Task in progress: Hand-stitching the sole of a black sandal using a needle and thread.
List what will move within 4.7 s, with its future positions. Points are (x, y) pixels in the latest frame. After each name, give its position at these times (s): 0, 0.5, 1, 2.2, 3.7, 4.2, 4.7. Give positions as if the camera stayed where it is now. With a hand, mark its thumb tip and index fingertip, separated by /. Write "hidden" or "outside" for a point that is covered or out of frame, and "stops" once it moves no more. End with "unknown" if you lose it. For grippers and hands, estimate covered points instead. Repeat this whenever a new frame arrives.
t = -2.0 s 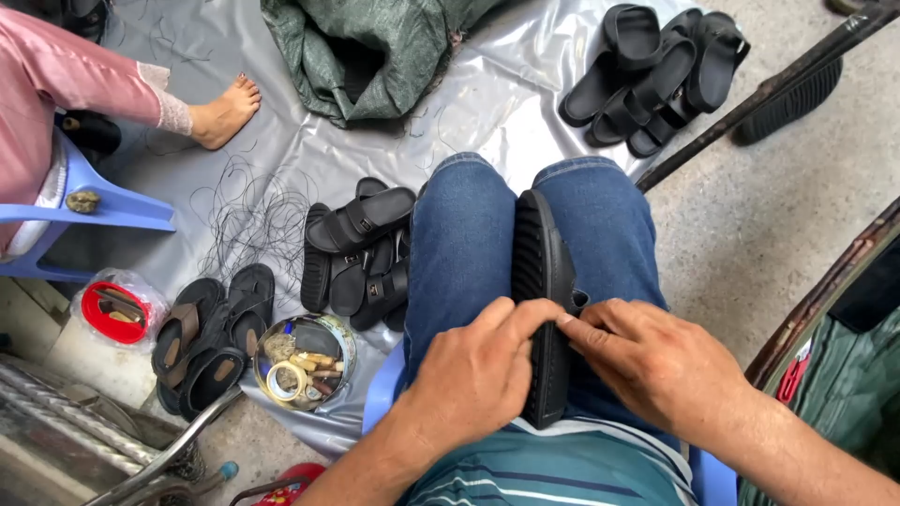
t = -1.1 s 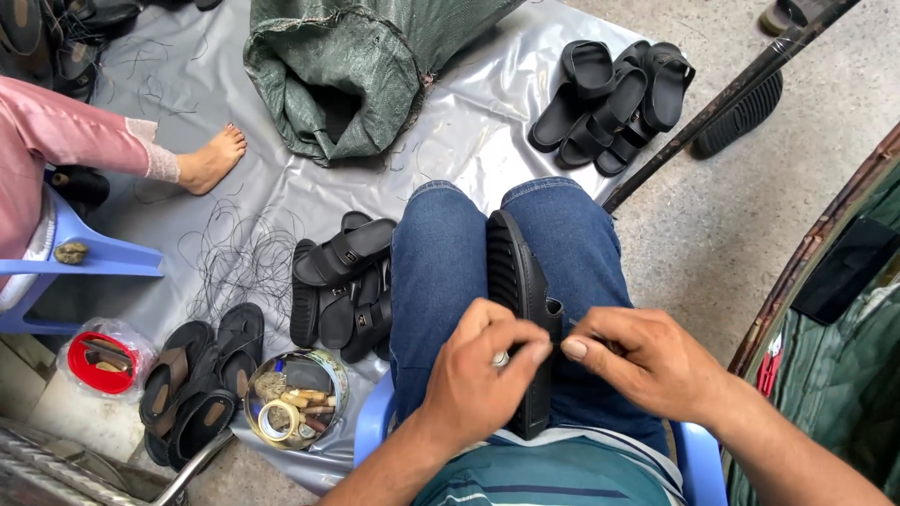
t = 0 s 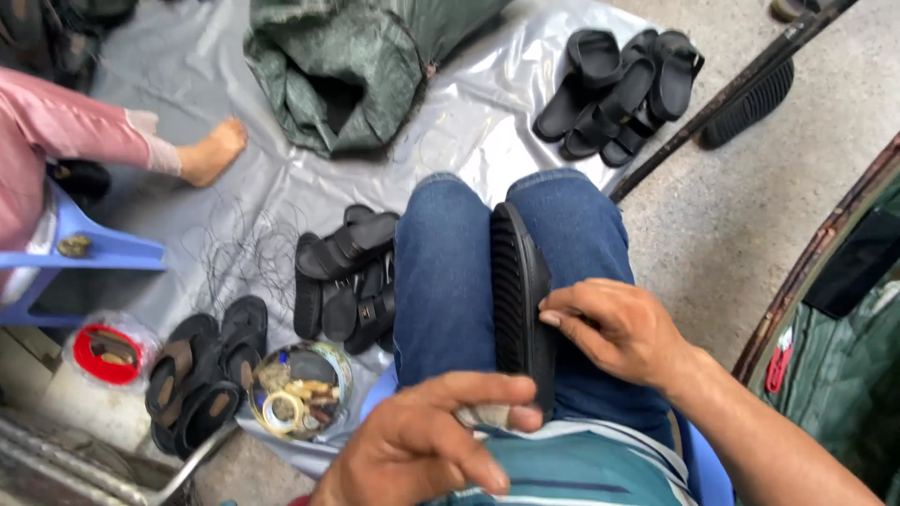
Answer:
metal stitching needle: (555, 311) (568, 327) (546, 319) (526, 315) (613, 318) (569, 332) (580, 317)
black stitching thread: (495, 401) hidden hidden hidden (582, 323) (557, 341) (486, 323)
left hand: (476, 473)/(492, 486) (493, 360)/(510, 321) (538, 362)/(521, 326) (531, 349)/(523, 325) (549, 332)/(551, 323) (539, 363)/(543, 354) (489, 342)/(495, 307)
right hand: (549, 320)/(546, 309) (566, 345)/(553, 329) (592, 335)/(542, 314) (552, 326)/(547, 313) (635, 342)/(595, 292) (574, 348)/(586, 341) (583, 323)/(576, 306)

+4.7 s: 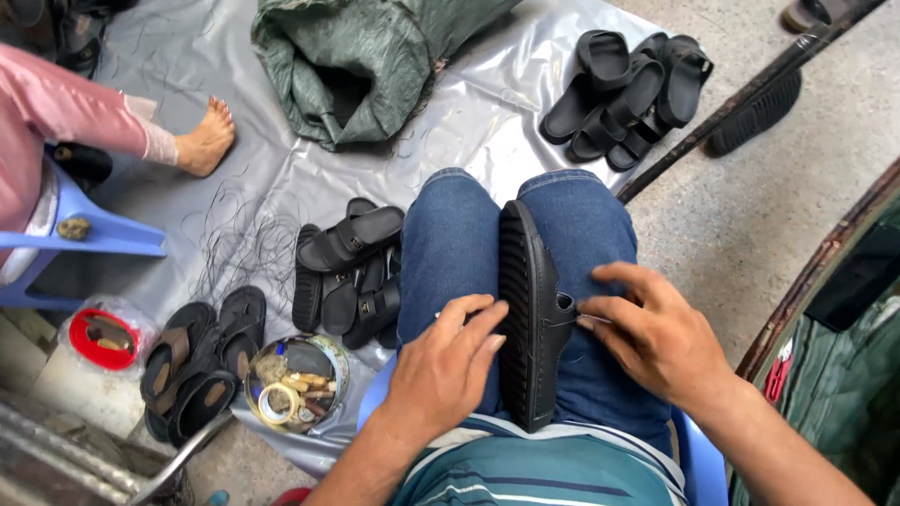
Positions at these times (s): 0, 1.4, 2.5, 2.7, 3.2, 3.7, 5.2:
metal stitching needle: (586, 319) (546, 308) (535, 307) (533, 307) (531, 304) hidden (589, 297)
black stitching thread: (492, 320) hidden hidden hidden (510, 307) (588, 293) hidden
left hand: (494, 339)/(502, 305) (539, 352)/(516, 311) (530, 345)/(520, 322) (535, 347)/(530, 322) (498, 318)/(508, 309) (528, 340)/(540, 286) (512, 357)/(530, 371)
right hand: (589, 325)/(583, 308) (591, 322)/(544, 299) (564, 325)/(539, 305) (565, 324)/(551, 305) (562, 329)/(542, 302) (687, 324)/(627, 270) (581, 305)/(582, 295)

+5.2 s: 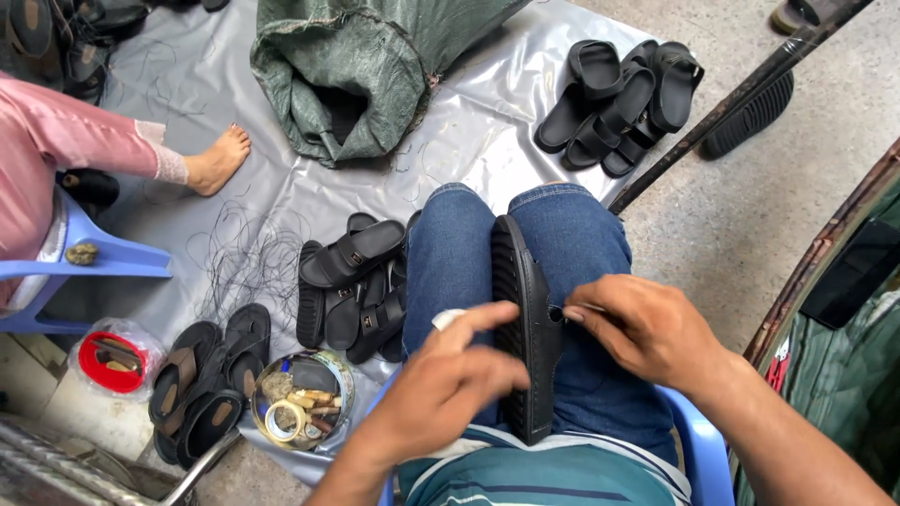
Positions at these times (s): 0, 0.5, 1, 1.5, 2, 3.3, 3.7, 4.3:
metal stitching needle: (579, 309) (561, 303) (550, 314) (540, 313) hidden hidden hidden (570, 328)
black stitching thread: hidden hidden (454, 329) hidden hidden hidden (591, 296) (552, 345)
left hand: (504, 373)/(524, 386) (496, 347)/(520, 310) (418, 304)/(415, 289) (532, 347)/(515, 320) (526, 350)/(523, 326) (500, 335)/(528, 293) (559, 348)/(547, 288) (534, 356)/(535, 347)
right hand: (571, 318)/(572, 308) (566, 303)/(551, 298) (599, 332)/(548, 307) (592, 326)/(536, 305) (577, 337)/(543, 306) (564, 334)/(536, 305) (682, 321)/(621, 266) (567, 347)/(571, 343)

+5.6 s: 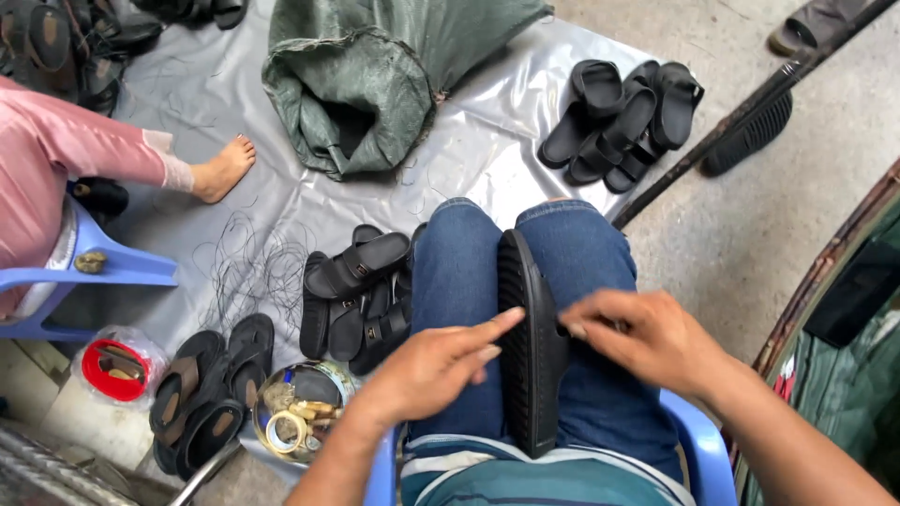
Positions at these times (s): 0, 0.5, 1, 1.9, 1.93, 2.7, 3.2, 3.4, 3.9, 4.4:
metal stitching needle: (588, 322) (548, 317) (546, 318) (528, 314) (528, 315) (592, 293) (576, 326) (572, 331) (573, 313) (574, 293)
black stitching thread: hidden hidden hidden (498, 343) (499, 343) (561, 306) (570, 323) (555, 343) (623, 306) hidden
left hand: (492, 354)/(520, 313) (540, 364)/(518, 325) (534, 353)/(522, 328) (467, 367)/(474, 368) (472, 369)/(480, 369) (509, 338)/(533, 289) (546, 329)/(554, 319) (541, 361)/(544, 353) (530, 370)/(536, 363) (468, 439)/(444, 454)
right hand: (577, 329)/(561, 322) (595, 330)/(545, 309) (594, 333)/(542, 310) (567, 333)/(544, 312) (567, 333)/(543, 311) (644, 328)/(592, 287) (589, 333)/(589, 352) (568, 346)/(567, 312) (711, 225)/(713, 227) (562, 300)/(554, 290)

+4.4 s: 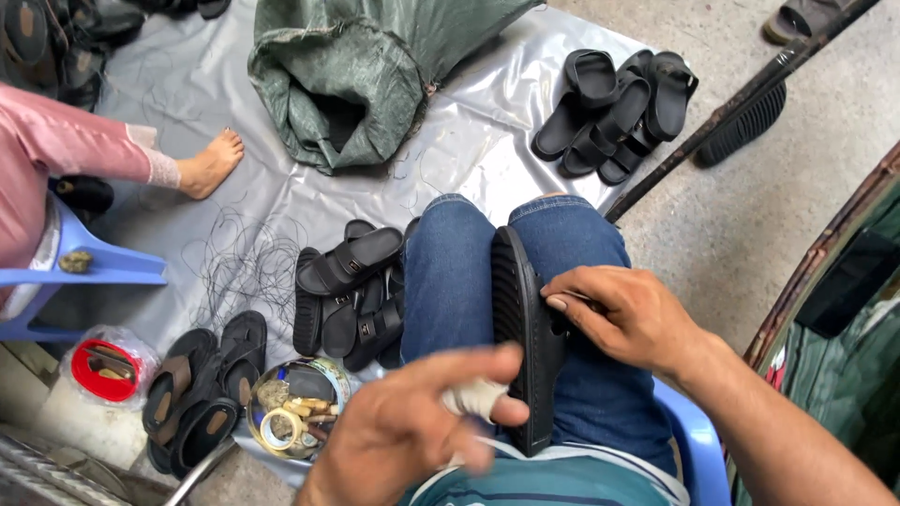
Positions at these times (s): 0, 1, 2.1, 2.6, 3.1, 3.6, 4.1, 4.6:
metal stitching needle: (568, 297) (543, 312) (525, 308) (522, 307) (598, 287) (551, 305) (550, 299) (548, 293)
black stitching thread: hidden hidden hidden (503, 306) (571, 301) (545, 312) (521, 352) (486, 411)
left hand: (459, 451)/(435, 467) (535, 358)/(515, 322) (533, 353)/(526, 320) (492, 315)/(491, 291) (560, 341)/(547, 291) (529, 329)/(534, 321) (512, 358)/(531, 345) (484, 425)/(503, 439)
right hand: (556, 304)/(548, 294) (586, 321)/(540, 308) (558, 321)/(543, 304) (557, 322)/(539, 308) (654, 311)/(588, 277) (558, 312)/(557, 309) (802, 159)/(803, 168) (545, 300)/(537, 292)

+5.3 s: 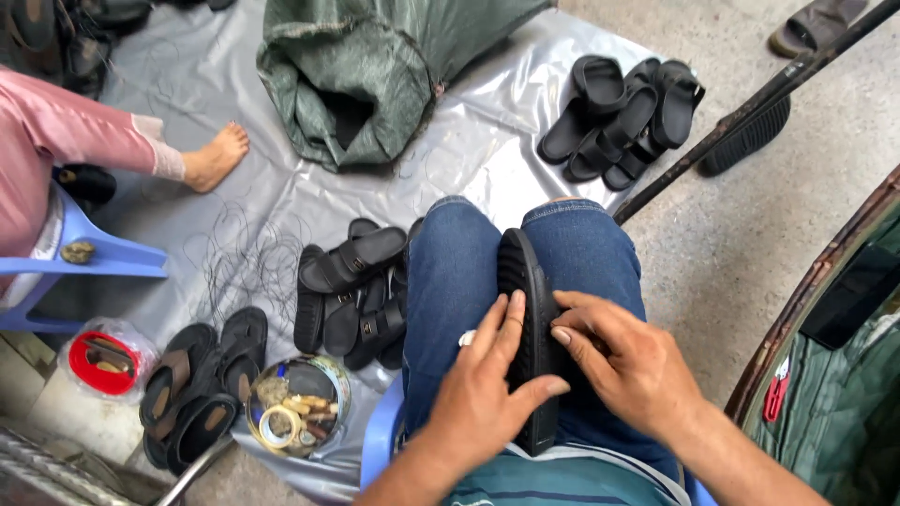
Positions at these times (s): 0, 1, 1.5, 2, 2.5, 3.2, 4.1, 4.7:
black slide sandal: (529, 337) (513, 321) (513, 313) (517, 310) (511, 304) (513, 313) (511, 296) (508, 287)
metal stitching needle: hidden (531, 320) (529, 314) (525, 311) (521, 307) hidden hidden (552, 328)
left hand: (561, 385)/(516, 295) (490, 348)/(475, 314) (522, 345)/(502, 323) (522, 341)/(513, 321) (520, 342)/(520, 320) (502, 333)/(520, 296) (513, 340)/(522, 351) (498, 313)/(494, 300)
right hand: (562, 337)/(559, 326) (579, 340)/(533, 313) (578, 329)/(529, 307) (577, 339)/(544, 301) (553, 321)/(540, 303) (558, 330)/(537, 304) (537, 328)/(567, 337) (554, 331)/(547, 285)

